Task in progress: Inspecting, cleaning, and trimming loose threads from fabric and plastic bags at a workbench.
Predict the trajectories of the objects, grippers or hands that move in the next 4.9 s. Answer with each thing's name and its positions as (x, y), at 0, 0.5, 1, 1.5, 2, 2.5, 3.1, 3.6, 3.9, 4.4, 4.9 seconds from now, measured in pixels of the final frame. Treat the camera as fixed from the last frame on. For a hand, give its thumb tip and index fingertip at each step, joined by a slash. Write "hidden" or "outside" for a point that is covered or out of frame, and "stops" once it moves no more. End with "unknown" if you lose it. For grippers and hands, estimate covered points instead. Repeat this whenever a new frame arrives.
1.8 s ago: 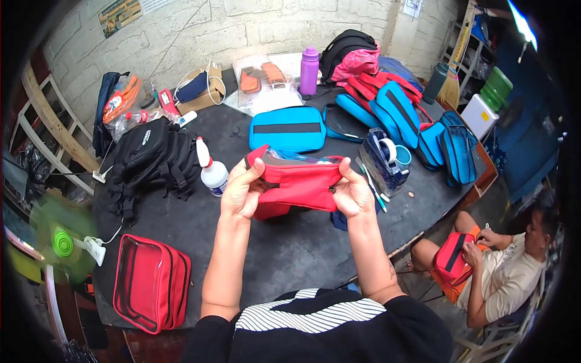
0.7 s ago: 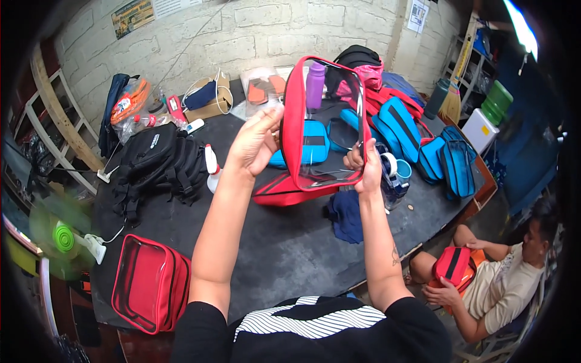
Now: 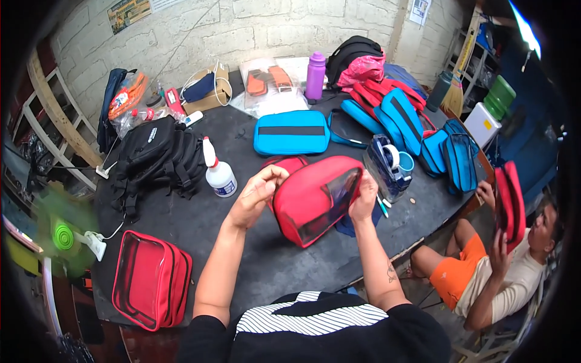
red pouch with clear lid and black stripe: (315, 198) (308, 201) (295, 201) (289, 203) (302, 176) (300, 185) (300, 188) (289, 186) (301, 196) (295, 182) (285, 169)
left hand: (277, 183)/(287, 177) (304, 203)/(293, 188) (267, 169)/(263, 179) (239, 150)/(244, 151) (267, 212)/(291, 183) (269, 150)/(286, 154) (275, 166)/(278, 171) (261, 165)/(264, 179) (250, 160)/(267, 157) (237, 139)/(248, 143) (287, 184)/(290, 168)
right hand: (367, 170)/(357, 182) (359, 173)/(357, 155) (314, 175)/(325, 171) (314, 161)/(308, 164) (345, 126)/(329, 124) (336, 137)/(334, 147) (334, 143)/(335, 156) (328, 159)/(334, 164) (337, 137)/(338, 144) (338, 161)/(315, 165) (336, 166)/(343, 152)

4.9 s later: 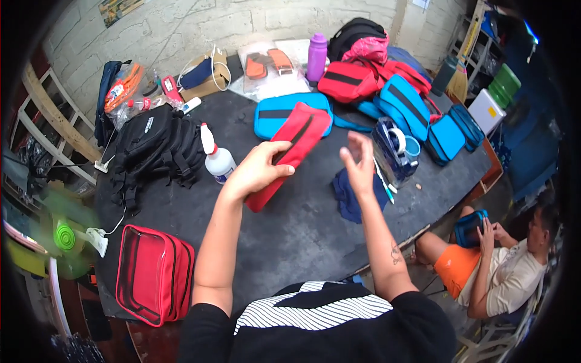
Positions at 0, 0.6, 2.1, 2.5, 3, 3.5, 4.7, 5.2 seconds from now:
red pouch with clear lid and black stripe: (289, 154) (292, 173) (309, 176) (302, 172) (289, 175) (285, 171) (290, 175) (295, 173)
teal thread snips: hidden hidden (370, 155) (370, 155) (372, 160) (331, 168) (328, 171) (332, 188)
left hand: (292, 170)/(294, 153) (268, 197)/(264, 193) (313, 177)/(316, 171) (309, 169)/(309, 150) (316, 171)/(318, 164) (300, 158)/(303, 160) (312, 168)/(305, 157) (320, 168)/(312, 157)
right hand: (342, 151)/(349, 136) (325, 143)/(323, 147) (360, 178)/(366, 173) (364, 174)/(371, 173) (378, 160)/(381, 156) (330, 168)/(334, 161) (334, 169)/(338, 168) (339, 186)/(341, 185)

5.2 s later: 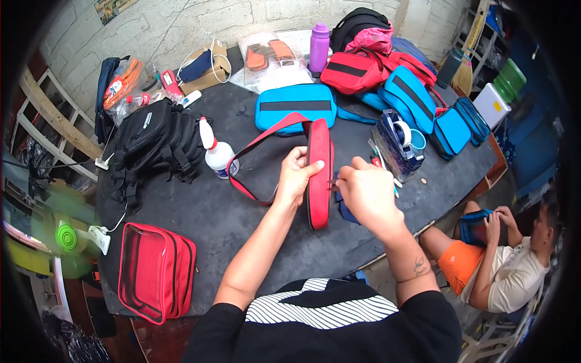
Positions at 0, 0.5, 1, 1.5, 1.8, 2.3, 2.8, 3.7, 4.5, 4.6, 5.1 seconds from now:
red pouch with clear lid and black stripe: (298, 168) (277, 135) (301, 142) (304, 166) (299, 164) (298, 181) (292, 172) (296, 177) (308, 173) (308, 173) (297, 174)
teal thread snips: (336, 184) (368, 172) stops
left hand: (323, 162)/(316, 151) (306, 124)/(292, 112) (296, 142)/(287, 123) (262, 143)/(264, 146) (263, 144)/(266, 135) (269, 165)/(271, 161) (268, 163)/(269, 160) (247, 158)/(257, 154) (313, 105)/(325, 113) (340, 139)/(337, 141) (328, 177)/(321, 167)
right hand: (343, 182)/(346, 180) (337, 164)/(325, 160) (336, 139)/(328, 127) (362, 142)/(349, 137) (371, 142)/(356, 138) (342, 161)/(339, 152) (337, 164)/(326, 152) (369, 150)/(351, 146) (383, 166)/(354, 162) (361, 168)/(343, 159) (336, 166)/(334, 152)

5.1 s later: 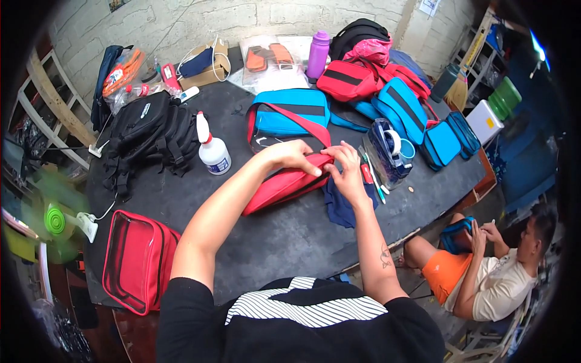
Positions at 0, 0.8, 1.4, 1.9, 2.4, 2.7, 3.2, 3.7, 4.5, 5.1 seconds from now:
red pouch with clear lid and black stripe: (289, 172) (279, 156) (284, 150) (292, 153) (289, 161) (287, 143) (295, 151) (292, 154) (278, 178) (284, 179)
left hand: (318, 177)/(312, 167) (229, 151)/(233, 152) (233, 140)/(239, 137) (237, 152)/(242, 146) (235, 174)/(248, 165) (252, 169)/(259, 172) (247, 153)/(256, 146) (250, 152)/(253, 140) (249, 194)/(234, 173) (250, 189)/(239, 171)
right hand: (327, 167)/(326, 153) (323, 171)/(332, 147) (325, 170)/(332, 146) (330, 173)/(339, 155) (336, 162)/(340, 154) (331, 164)/(336, 159) (340, 169)/(342, 164) (350, 161)/(341, 163) (322, 190)/(324, 169) (393, 189)/(390, 184)

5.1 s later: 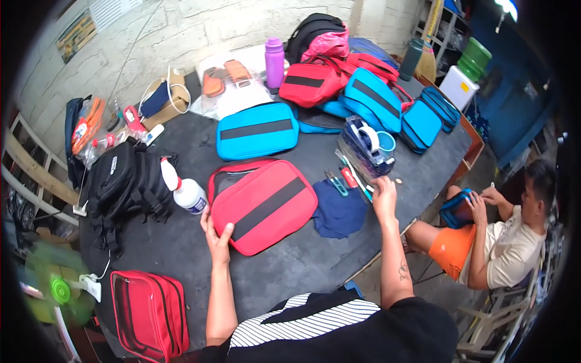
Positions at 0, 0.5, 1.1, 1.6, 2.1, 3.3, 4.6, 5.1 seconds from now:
red pouch with clear lid and black stripe: (263, 205) (271, 218) (287, 175) (302, 177) (297, 177) (291, 181) (258, 126) (185, 130)
small white stick: (370, 188) (372, 194) (353, 177) (347, 165) (335, 171) hidden hidden hidden
left hand: (232, 224)/(217, 208) (263, 266)/(268, 237) (306, 205)/(311, 184) (324, 195)/(327, 172) (321, 194)/(325, 170) (279, 213)/(272, 176) (230, 204)/(229, 198) (230, 208)/(230, 205)
right hand: (377, 186)/(374, 182) (372, 194)/(372, 191) (362, 176)/(360, 167) (352, 163)/(354, 158) (337, 173)/(340, 168) (364, 177)/(374, 167) (289, 121)/(305, 98) (211, 109)/(230, 74)

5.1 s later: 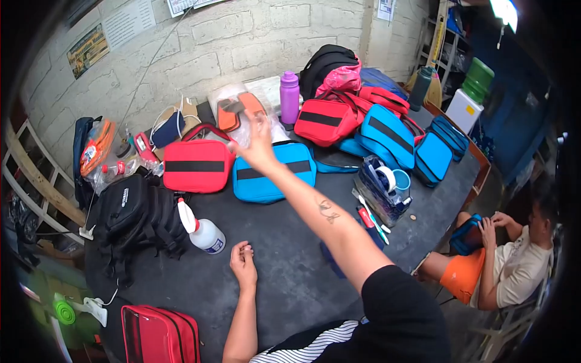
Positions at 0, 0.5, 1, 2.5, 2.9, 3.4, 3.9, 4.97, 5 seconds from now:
red pouch with clear lid and black stripe: (326, 121) (323, 125) (286, 213) (281, 305) (281, 308) (287, 307) stops
navy blue cloth: (334, 259) (334, 259) (334, 259) (345, 241) (376, 211) (297, 210) (300, 223) (345, 299) (343, 296)
left hand: (248, 247)/(248, 243) (252, 245)/(248, 240) (263, 230)/(249, 215) (241, 321)/(250, 323) (263, 296)/(258, 263) (276, 290)/(271, 249) (278, 291)/(272, 250) (317, 352)/(338, 313) (316, 360)/(343, 324)
right hand: (231, 146)/(251, 111) (334, 129)/(349, 122) (327, 243)/(332, 233) (349, 247)/(353, 235) (388, 196)/(380, 188) (292, 224)/(291, 200) (282, 231)/(289, 212) (330, 304)/(329, 284) (325, 298)/(325, 282)

